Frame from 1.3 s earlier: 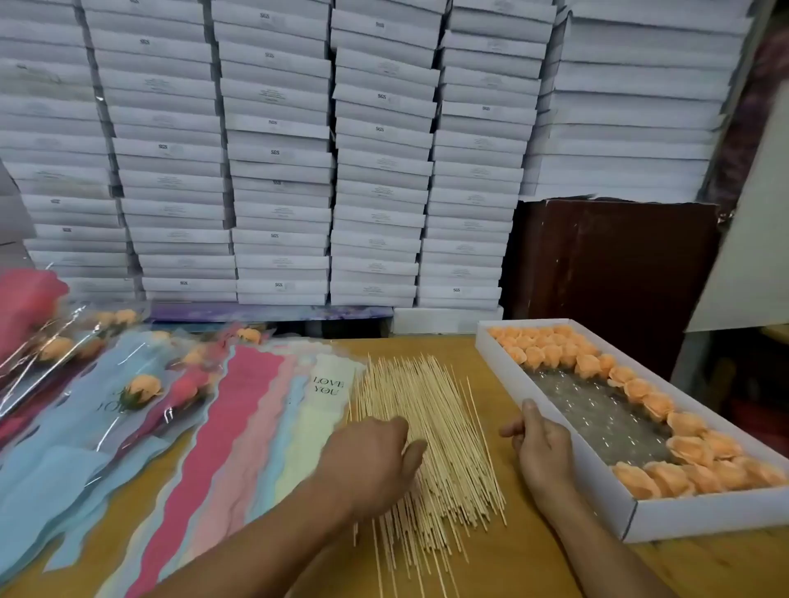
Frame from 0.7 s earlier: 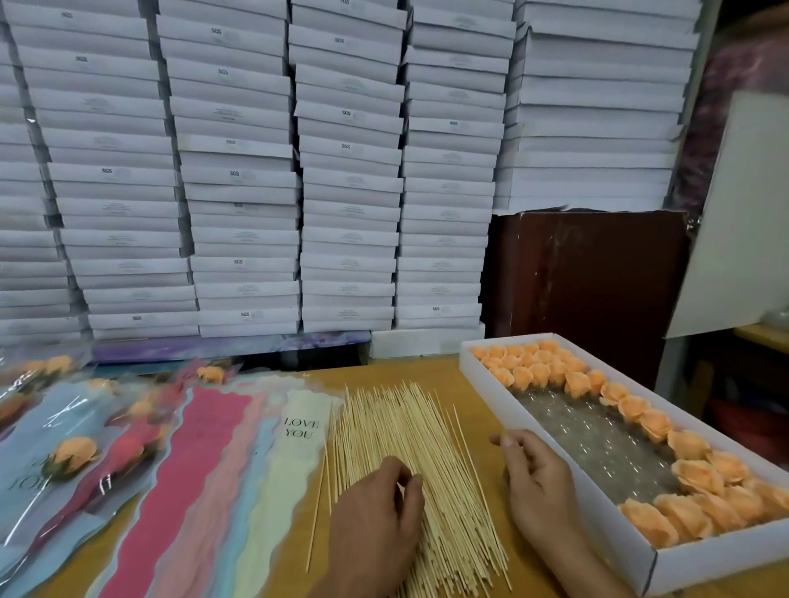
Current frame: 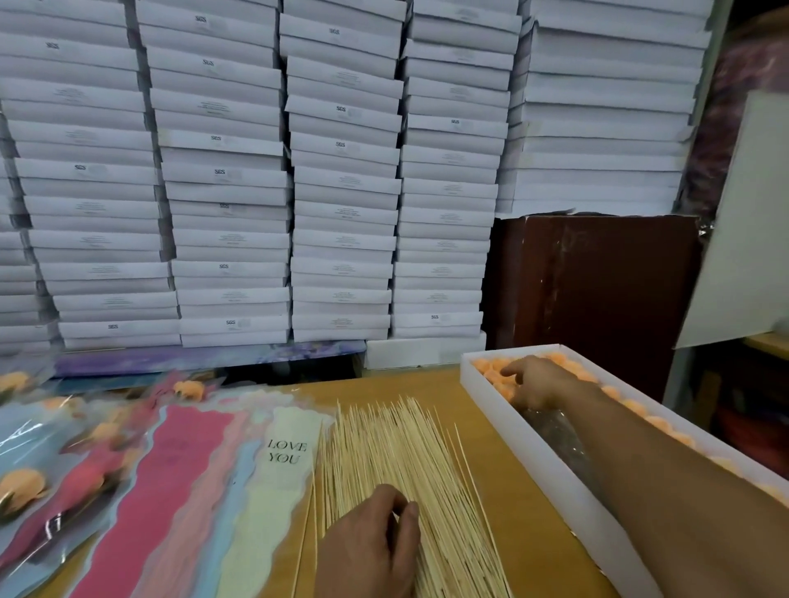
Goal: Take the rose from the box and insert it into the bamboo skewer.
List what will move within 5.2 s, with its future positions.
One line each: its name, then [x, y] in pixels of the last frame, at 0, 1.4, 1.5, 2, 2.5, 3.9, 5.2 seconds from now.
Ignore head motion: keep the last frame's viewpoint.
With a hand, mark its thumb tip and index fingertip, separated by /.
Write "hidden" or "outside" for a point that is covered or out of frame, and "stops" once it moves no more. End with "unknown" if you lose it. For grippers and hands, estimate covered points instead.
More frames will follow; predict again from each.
peach rose head: [505, 386] [429, 450] [413, 469] [388, 479] [374, 475] [319, 438] [318, 439]
bamboo skewer: hidden hidden hidden [489, 535] [494, 531] outside outside
left hand: [419, 505]/[410, 527] [427, 516]/[401, 453] [427, 515]/[400, 452] [391, 500]/[387, 508] [382, 495]/[370, 516] [318, 442]/[335, 440] [322, 440]/[336, 448]
right hand: [512, 403]/[501, 369] [429, 439]/[430, 434] [415, 458]/[416, 456] [451, 427]/[459, 443] [467, 446]/[475, 457] [337, 510]/[316, 513] [329, 514]/[302, 517]

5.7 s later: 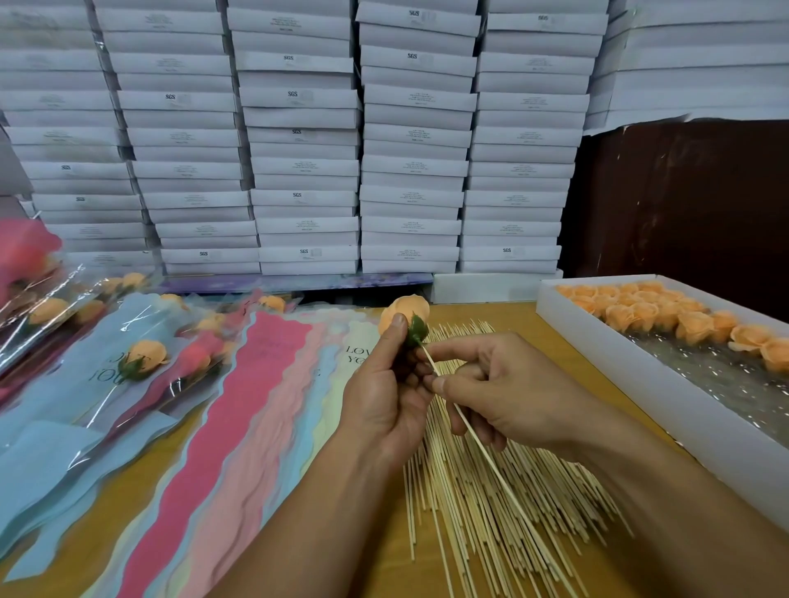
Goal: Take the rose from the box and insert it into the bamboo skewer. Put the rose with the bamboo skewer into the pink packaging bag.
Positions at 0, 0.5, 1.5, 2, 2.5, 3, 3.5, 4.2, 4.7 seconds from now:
peach rose head: [407, 318] [411, 323] [444, 329] [447, 327] [441, 333] [442, 330] [427, 347] [422, 328] [407, 349]
bamboo skewer: [492, 464] [500, 464] [528, 468] [524, 468] [519, 470] [489, 472] [492, 490] [518, 469] [480, 488]
pink packaging bag: [224, 428] [224, 428] [224, 428] [224, 428] [235, 458] [253, 483] [387, 547] [428, 473] [402, 486]
left hand: [410, 321]/[423, 329] [420, 329]/[428, 335] [433, 376]/[432, 363] [411, 369]/[378, 377] [278, 376]/[265, 385] [307, 354]/[302, 372] [438, 421]/[440, 401] [386, 360]/[384, 387] [367, 387]/[363, 367]
right hand: [428, 373]/[413, 355] [435, 378]/[420, 380] [466, 363]/[449, 374] [469, 361]/[452, 367] [463, 366]/[447, 375] [451, 367]/[442, 381] [439, 385]/[436, 404] [442, 372]/[445, 390] [424, 406]/[431, 425]

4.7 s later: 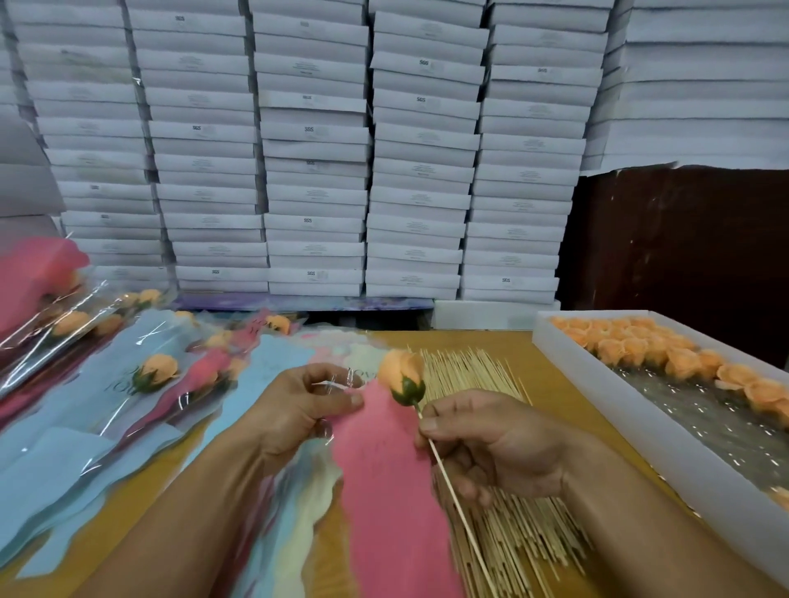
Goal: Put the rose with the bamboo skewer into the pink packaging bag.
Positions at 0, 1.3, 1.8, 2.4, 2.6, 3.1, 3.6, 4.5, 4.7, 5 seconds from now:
peach rose head: [402, 375] [453, 342] [450, 254] [432, 260] [416, 276] [408, 321] [396, 337] [405, 373] [398, 382] [394, 408]
bamboo skewer: [459, 506] [508, 483] [445, 358] [416, 366] [412, 385] [392, 434] [394, 461] [400, 507] [394, 520] [386, 544]
pink packaging bag: [392, 506] [402, 543] [346, 563] [350, 564] [350, 562] [354, 549] [361, 547] [380, 544] [377, 544] [367, 548]
left hand: [364, 408]/[361, 389] [364, 397]/[370, 407] [379, 438]/[387, 439] [384, 445]/[394, 447] [383, 434]/[391, 437] [378, 413]/[385, 415] [382, 404]/[390, 405] [390, 398]/[390, 384] [390, 387]/[378, 359] [387, 382]/[380, 362]
right hand: [416, 429]/[421, 447] [460, 372]/[464, 388] [448, 285]/[438, 281] [427, 295]/[418, 293] [410, 314]/[403, 313] [393, 362]/[387, 372] [402, 352]/[381, 387] [411, 350]/[398, 359] [408, 341]/[391, 371] [386, 360]/[381, 392]

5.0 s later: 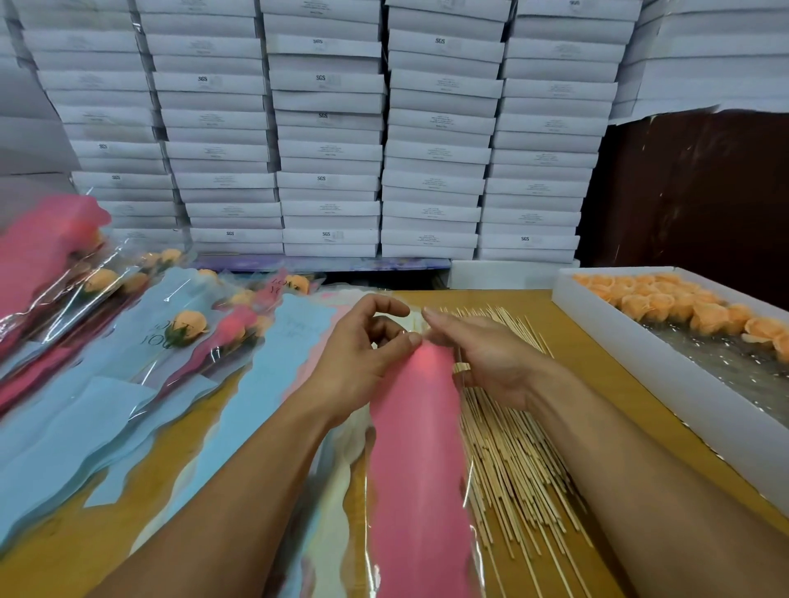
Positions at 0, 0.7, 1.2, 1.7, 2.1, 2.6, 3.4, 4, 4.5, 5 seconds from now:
peach rose head: [425, 358] [433, 346] [440, 334] [444, 325] [384, 304] [341, 245] [359, 240] [204, 199] [142, 239] [155, 246]
bamboo skewer: [422, 481] [408, 477] [386, 472] [361, 464] [302, 455] [304, 418] [326, 412] [150, 372] [56, 398] [32, 409]
pink packaging bag: [419, 475] [418, 480] [404, 490] [362, 486] [271, 488] [274, 448] [288, 440] [125, 364] [45, 387] [32, 391]
left hand: [416, 333]/[409, 314] [395, 310]/[368, 327] [423, 331]/[393, 372] [412, 403]/[415, 384] [351, 377]/[352, 359] [333, 313]/[329, 297] [332, 385]/[323, 373] [152, 365]/[134, 308] [68, 387]/[62, 368] [73, 388]/[46, 380]
right hand: [417, 310]/[412, 342] [440, 344]/[451, 338] [446, 332]/[448, 330] [449, 311]/[446, 316] [459, 313]/[456, 317] [293, 497]/[307, 517] [315, 442]/[322, 444] [309, 415]/[305, 424] [392, 340]/[385, 347] [460, 330]/[455, 333]

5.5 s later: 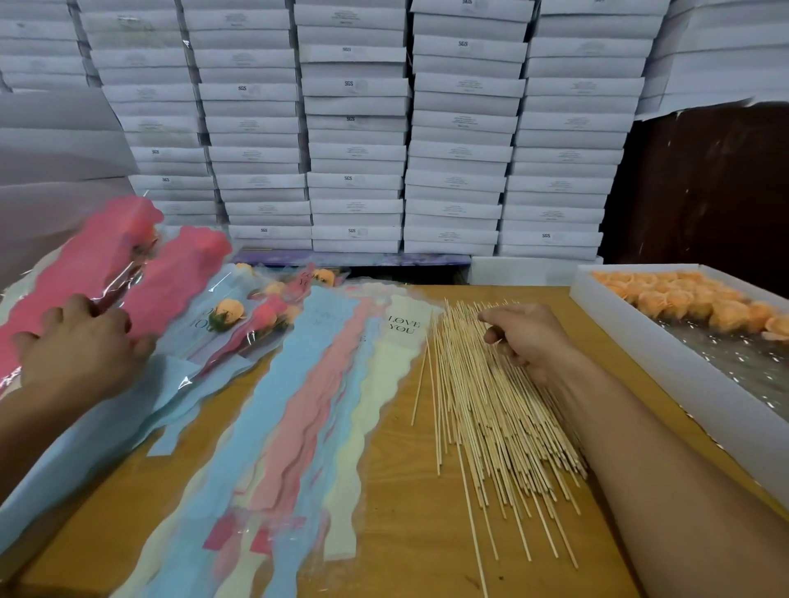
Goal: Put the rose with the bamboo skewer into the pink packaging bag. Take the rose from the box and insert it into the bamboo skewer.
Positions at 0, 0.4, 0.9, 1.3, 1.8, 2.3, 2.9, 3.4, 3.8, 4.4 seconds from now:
pink packaging bag: [117, 348] [157, 305] stops
peach rose head: [729, 316] [729, 316] [729, 316] [729, 316] [729, 316] [725, 311] [722, 306] [693, 262] [528, 301] [495, 335]
left hand: [149, 333]/[114, 355] [383, 302]/[362, 316] [506, 345]/[495, 335] [518, 352]/[502, 333] [515, 355]/[500, 337] [515, 355]/[500, 338] [514, 354]/[499, 338] [514, 354]/[498, 338] [528, 336]/[489, 315] [502, 344]/[476, 324]
right hand: [485, 315]/[479, 319] [507, 327]/[504, 335] [510, 337]/[512, 334] [582, 284]/[577, 297] [706, 341]/[725, 297] [693, 325]/[710, 325] [703, 312]/[732, 326] [697, 249]/[707, 275] [534, 287]/[552, 321] [506, 315]/[507, 342]

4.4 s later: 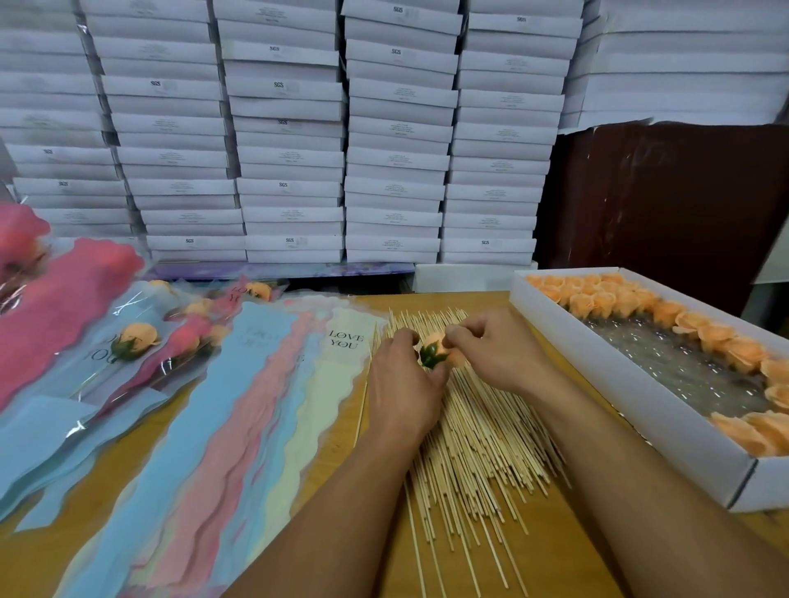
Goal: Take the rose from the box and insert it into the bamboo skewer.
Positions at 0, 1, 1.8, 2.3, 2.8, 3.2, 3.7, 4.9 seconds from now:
peach rose head: [436, 350] [412, 326] [400, 324] [399, 326] [394, 326] [390, 325] [384, 323] [383, 324]
bamboo skewer: hidden hidden [481, 401] [476, 405] [491, 437] [502, 463] [495, 464] [492, 465]
left hand: [446, 356]/[419, 337] [416, 330]/[414, 338] [402, 324]/[410, 335] [400, 322]/[413, 334] [395, 316]/[412, 326] [391, 310]/[409, 318] [385, 310]/[404, 318] [384, 311]/[403, 320]
right hand: [448, 326]/[451, 354] [445, 367]/[458, 371] [457, 372]/[441, 352] [451, 350]/[434, 349] [446, 344]/[428, 341] [414, 357]/[404, 371] [415, 357]/[397, 365] [417, 360]/[398, 366]

